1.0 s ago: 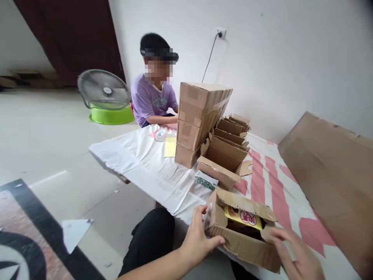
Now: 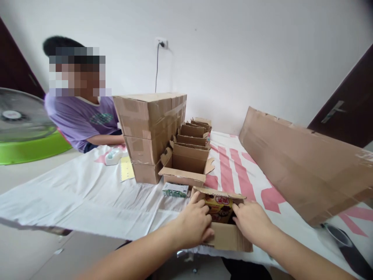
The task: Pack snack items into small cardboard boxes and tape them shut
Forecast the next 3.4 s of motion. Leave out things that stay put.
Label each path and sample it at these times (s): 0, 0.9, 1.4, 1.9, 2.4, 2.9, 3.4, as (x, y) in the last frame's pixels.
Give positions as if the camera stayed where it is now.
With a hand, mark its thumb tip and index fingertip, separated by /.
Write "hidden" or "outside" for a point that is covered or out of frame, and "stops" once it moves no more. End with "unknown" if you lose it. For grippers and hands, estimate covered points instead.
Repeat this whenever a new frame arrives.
small cardboard box with torn flap: (221, 220) (221, 216) (219, 216) (217, 216) (216, 216) (193, 207) (192, 203)
yellow snack box: (220, 205) (220, 205) (220, 205) (213, 207) (221, 204) (251, 200) (265, 195)
left hand: (215, 231)/(206, 226) (200, 221)/(206, 202) (197, 219)/(207, 197) (187, 202)/(197, 190) (204, 246)/(214, 226) (175, 228)/(189, 218) (230, 207)/(225, 180)
right hand: (235, 215)/(234, 211) (248, 201)/(234, 186) (229, 221)/(226, 192) (227, 222)/(226, 200) (229, 216)/(227, 199) (265, 204)/(265, 196) (279, 185)/(268, 175)

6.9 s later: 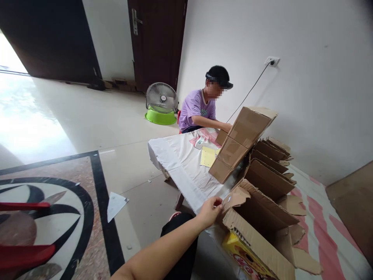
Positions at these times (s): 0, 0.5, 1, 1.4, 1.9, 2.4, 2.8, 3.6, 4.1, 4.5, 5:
small cardboard box with torn flap: (262, 229) (262, 229) (262, 229) (262, 229) (262, 229) (262, 229) (262, 229) (257, 224) (261, 212) (259, 198) (259, 189)
yellow snack box: hidden hidden (249, 263) (251, 265) (249, 264) (249, 264) (249, 264) (252, 258) (260, 242) (259, 223) (262, 214)
left hand: (220, 207)/(223, 204) (227, 201)/(231, 201) (216, 193)/(217, 195) (221, 259)/(223, 265) outside outside (229, 270)/(236, 276) (225, 235)/(221, 214) (231, 221)/(230, 206) (231, 206)/(230, 190) (234, 199)/(230, 181)

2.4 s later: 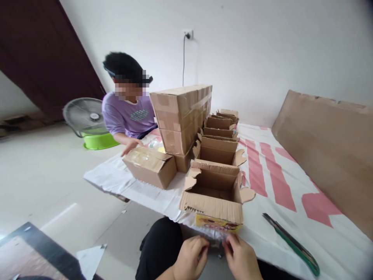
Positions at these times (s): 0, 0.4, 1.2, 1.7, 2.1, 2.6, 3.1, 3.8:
small cardboard box with torn flap: (214, 194) (214, 194) (212, 191) (211, 180) (210, 169) (208, 162) stops
yellow snack box: (217, 225) (217, 225) (214, 220) (212, 205) (210, 190) (208, 183) (206, 180) (206, 180)
small cardboard box with clear tape: (150, 166) (150, 166) (150, 166) (150, 166) (150, 166) (150, 166) (150, 166) (152, 198)
small white label sticker: (216, 244) (252, 237) hidden hidden hidden hidden hidden (259, 243)
left hand: (204, 249)/(209, 250) (198, 242)/(204, 243) (195, 215)/(188, 201) (196, 201)/(192, 190) (196, 188)/(192, 175) (197, 181)/(189, 167) (133, 164)/(128, 161) (115, 192)/(125, 185)
right hand: (225, 241)/(226, 246) (251, 237)/(256, 247) (224, 226)/(223, 209) (224, 210)/(225, 193) (221, 194)/(222, 182) (219, 185)/(222, 176) (212, 204)/(213, 208) (175, 236)/(187, 198)

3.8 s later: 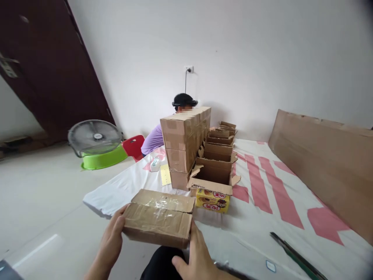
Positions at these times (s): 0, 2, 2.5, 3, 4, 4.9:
green utility knife: (297, 257) (297, 257) (297, 257) (297, 257) (273, 218) (245, 212)
small cardboard box with clear tape: (159, 219) (215, 222) (215, 222) (215, 222) (238, 231) (233, 227)
left hand: (124, 213)/(131, 206) (168, 220)/(169, 223) (165, 181)/(162, 181) (171, 205)/(169, 205) (212, 219)/(215, 212) (210, 216)/(215, 206)

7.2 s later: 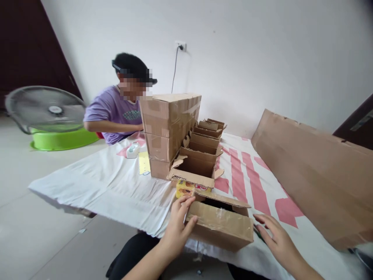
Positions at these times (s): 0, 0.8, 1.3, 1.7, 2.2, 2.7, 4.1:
small cardboard box with clear tape: (220, 220) (215, 228) (220, 223) (219, 217) (220, 219) (220, 221) (204, 213)
red snack packet: hidden (217, 225) (217, 225) (217, 225) (217, 225) (211, 224) (240, 153)
left hand: (194, 215)/(195, 200) (187, 253)/(197, 245) (215, 225)/(214, 226) (202, 232)/(197, 209) (200, 236)/(192, 221) (198, 237)/(193, 221) (233, 153)/(223, 143)
right hand: (259, 226)/(253, 218) (236, 229)/(236, 228) (233, 232)/(232, 199) (237, 256)/(239, 203) (230, 225)/(226, 213) (228, 231)/(223, 221) (258, 158)/(250, 153)

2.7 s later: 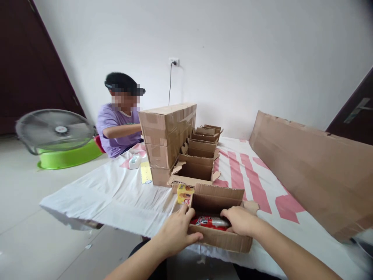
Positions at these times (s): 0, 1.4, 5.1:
small cardboard box with clear tape: (219, 219) (204, 213) hidden
red snack packet: (211, 222) (231, 154) hidden
left hand: (199, 235)/(194, 221) (226, 154)/(217, 146) unknown
right hand: (228, 229)/(223, 221) (247, 157)/(242, 153) unknown

